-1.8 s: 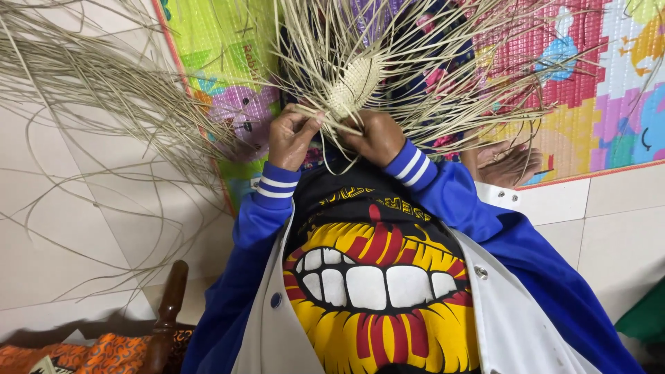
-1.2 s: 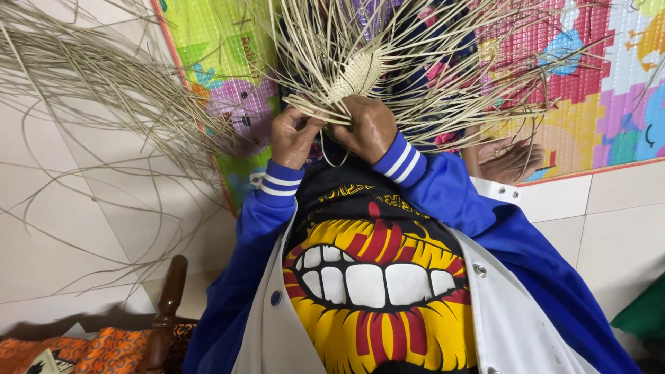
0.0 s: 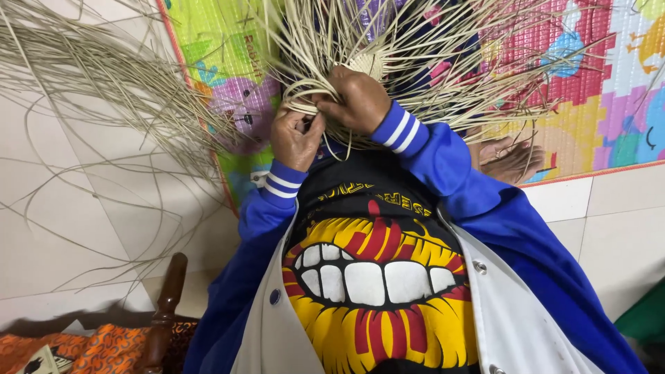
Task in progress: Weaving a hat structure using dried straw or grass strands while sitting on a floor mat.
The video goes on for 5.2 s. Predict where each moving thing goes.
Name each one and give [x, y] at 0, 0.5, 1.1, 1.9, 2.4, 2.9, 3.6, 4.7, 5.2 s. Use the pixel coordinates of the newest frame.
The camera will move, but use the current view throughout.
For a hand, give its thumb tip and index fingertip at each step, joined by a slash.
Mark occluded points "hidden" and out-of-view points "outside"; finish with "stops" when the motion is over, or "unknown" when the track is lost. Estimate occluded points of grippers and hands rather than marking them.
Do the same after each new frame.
partly woven straw hat: [359, 71] [355, 71] [349, 80] [356, 79] [356, 81] [358, 75] [357, 74] [355, 80] [345, 86]
left hand: [322, 115]/[317, 110] [317, 114]/[308, 112] [318, 110]/[311, 119] [328, 113]/[326, 121] [328, 114]/[321, 111] [323, 113]/[320, 116] [325, 119]/[320, 108] [318, 115]/[315, 116] [311, 116]/[310, 118]
right hand: [322, 105]/[326, 100] [329, 122]/[337, 111] [356, 94]/[360, 87] [332, 125]/[337, 122] [331, 128]/[340, 124] [316, 121]/[325, 109] [326, 108]/[333, 99] [331, 135]/[343, 132] [476, 93]/[467, 85]

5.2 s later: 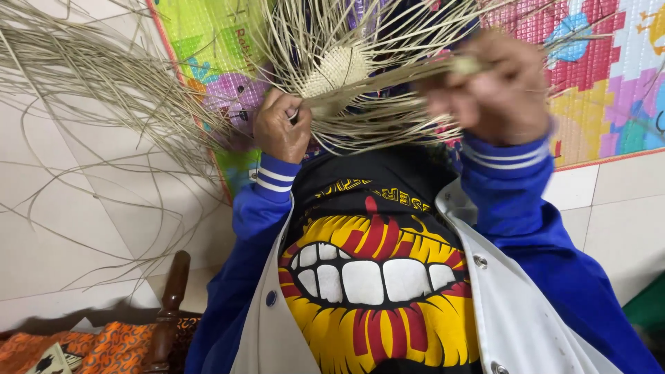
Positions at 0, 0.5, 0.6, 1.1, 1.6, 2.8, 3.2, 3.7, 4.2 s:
partly woven straw hat: [337, 75] [336, 81] [333, 83] [338, 78] [337, 80] [342, 69] [344, 71] [350, 83] [351, 69]
left hand: [305, 108]/[304, 110] [305, 105]/[297, 119] [305, 105]/[296, 121] [309, 108]/[302, 128] [309, 109]/[304, 112] [309, 113]/[302, 107] [322, 102]/[310, 97] [319, 109]/[314, 97] [289, 121]/[285, 122]
right hand: [473, 78]/[463, 70] outside [545, 30]/outside [322, 129]/[328, 126] [323, 129]/[331, 128] [311, 104]/[300, 101] [322, 111]/[324, 108] [396, 95]/[385, 72] [323, 102]/[315, 95]

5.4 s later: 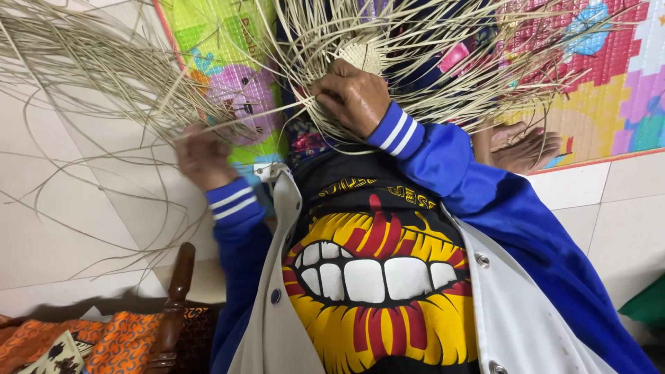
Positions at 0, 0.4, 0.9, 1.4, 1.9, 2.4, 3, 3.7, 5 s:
partly woven straw hat: [355, 62] [352, 66] [351, 66] [346, 68] [341, 75] [342, 74] [344, 72] [347, 69] [338, 72]
left hand: [195, 130]/[196, 129] [175, 140]/[178, 113] [304, 99]/[292, 97] [298, 106]/[295, 107] [298, 113]/[291, 120] [305, 101]/[296, 108] [321, 105]/[322, 113] [318, 104]/[307, 120] [301, 109]/[297, 110]
right hand: [322, 97]/[320, 92] [323, 103]/[313, 93] [323, 103]/[312, 91] [322, 106]/[324, 100] [321, 116]/[331, 115] [322, 117]/[329, 113] [328, 110]/[336, 108] [327, 108]/[337, 108] [322, 115]/[330, 114]

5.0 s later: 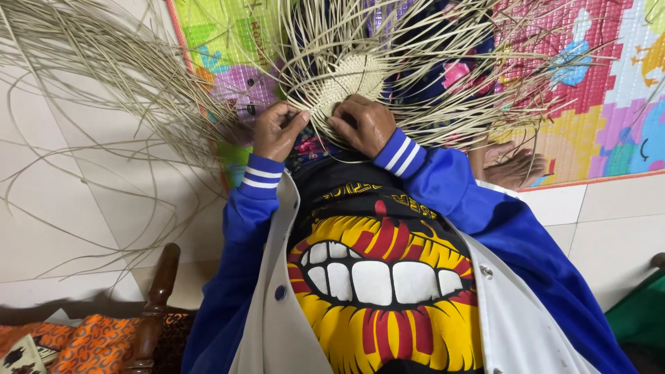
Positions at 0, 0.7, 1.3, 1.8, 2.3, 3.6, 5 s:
partly woven straw hat: [348, 81] [349, 80] [354, 82] [363, 79] [362, 73] [364, 80] [371, 76]
left hand: [309, 114]/[304, 114] [302, 122]/[300, 115] [312, 113]/[314, 116] [317, 116]/[314, 116] [316, 120]/[315, 117] [332, 118]/[332, 119] [327, 116]/[323, 105]
right hand: [330, 120]/[337, 120] [328, 123]/[335, 121] [333, 122]/[339, 121] [326, 115]/[327, 107] [308, 115]/[304, 112] [339, 132]/[344, 126] [336, 113]/[327, 98]

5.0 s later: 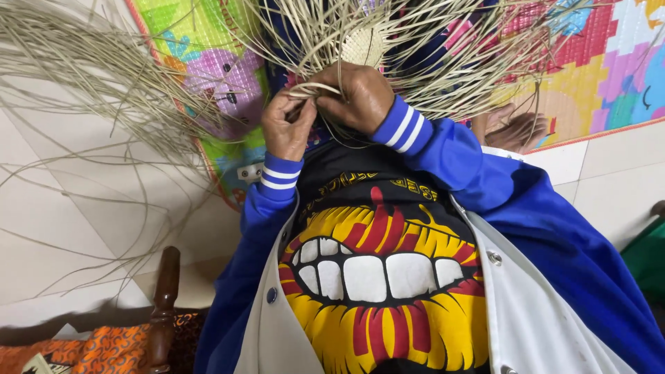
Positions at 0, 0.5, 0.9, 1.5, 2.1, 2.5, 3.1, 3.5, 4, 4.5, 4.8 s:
left hand: [314, 104]/[309, 92] [310, 93]/[307, 95] [316, 96]/[313, 98] [321, 99]/[318, 103] [320, 99]/[315, 103] [318, 108]/[318, 97] [314, 102]/[311, 99] [311, 103]/[310, 93] [312, 103]/[309, 95] stops
right hand: [323, 101]/[311, 85] [315, 107]/[312, 99] [330, 110]/[330, 100] [332, 109]/[336, 103] [331, 111]/[332, 109] [315, 95]/[320, 94] [324, 92]/[323, 85] [326, 95]/[317, 86] [325, 86]/[325, 83] [310, 97]/[309, 87] [315, 110]/[319, 109]

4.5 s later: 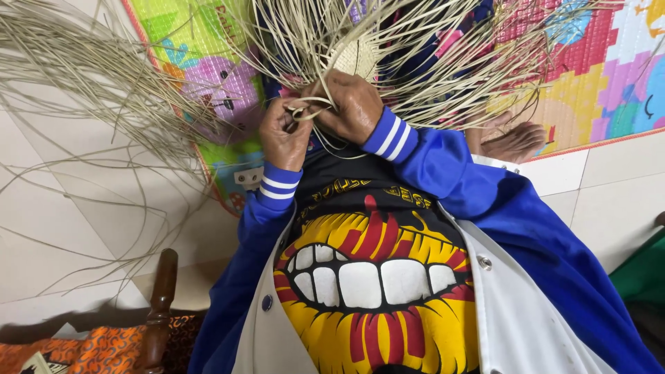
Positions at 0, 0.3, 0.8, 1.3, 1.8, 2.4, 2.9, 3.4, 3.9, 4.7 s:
left hand: [313, 116]/[305, 105] [308, 109]/[306, 102] [316, 118]/[311, 108] [318, 114]/[316, 108] [317, 113]/[313, 107] [321, 110]/[320, 110] [327, 106]/[324, 104] [321, 116]/[320, 95] [314, 108]/[311, 102] [320, 108]/[316, 102]
right hand: [311, 108]/[310, 98] [316, 120]/[319, 119] [336, 121]/[333, 112] [323, 114]/[323, 110] [328, 99]/[333, 86] [321, 121]/[325, 107] [342, 121]/[349, 122] [320, 106]/[326, 99] [332, 99]/[334, 92] [319, 103]/[333, 101]

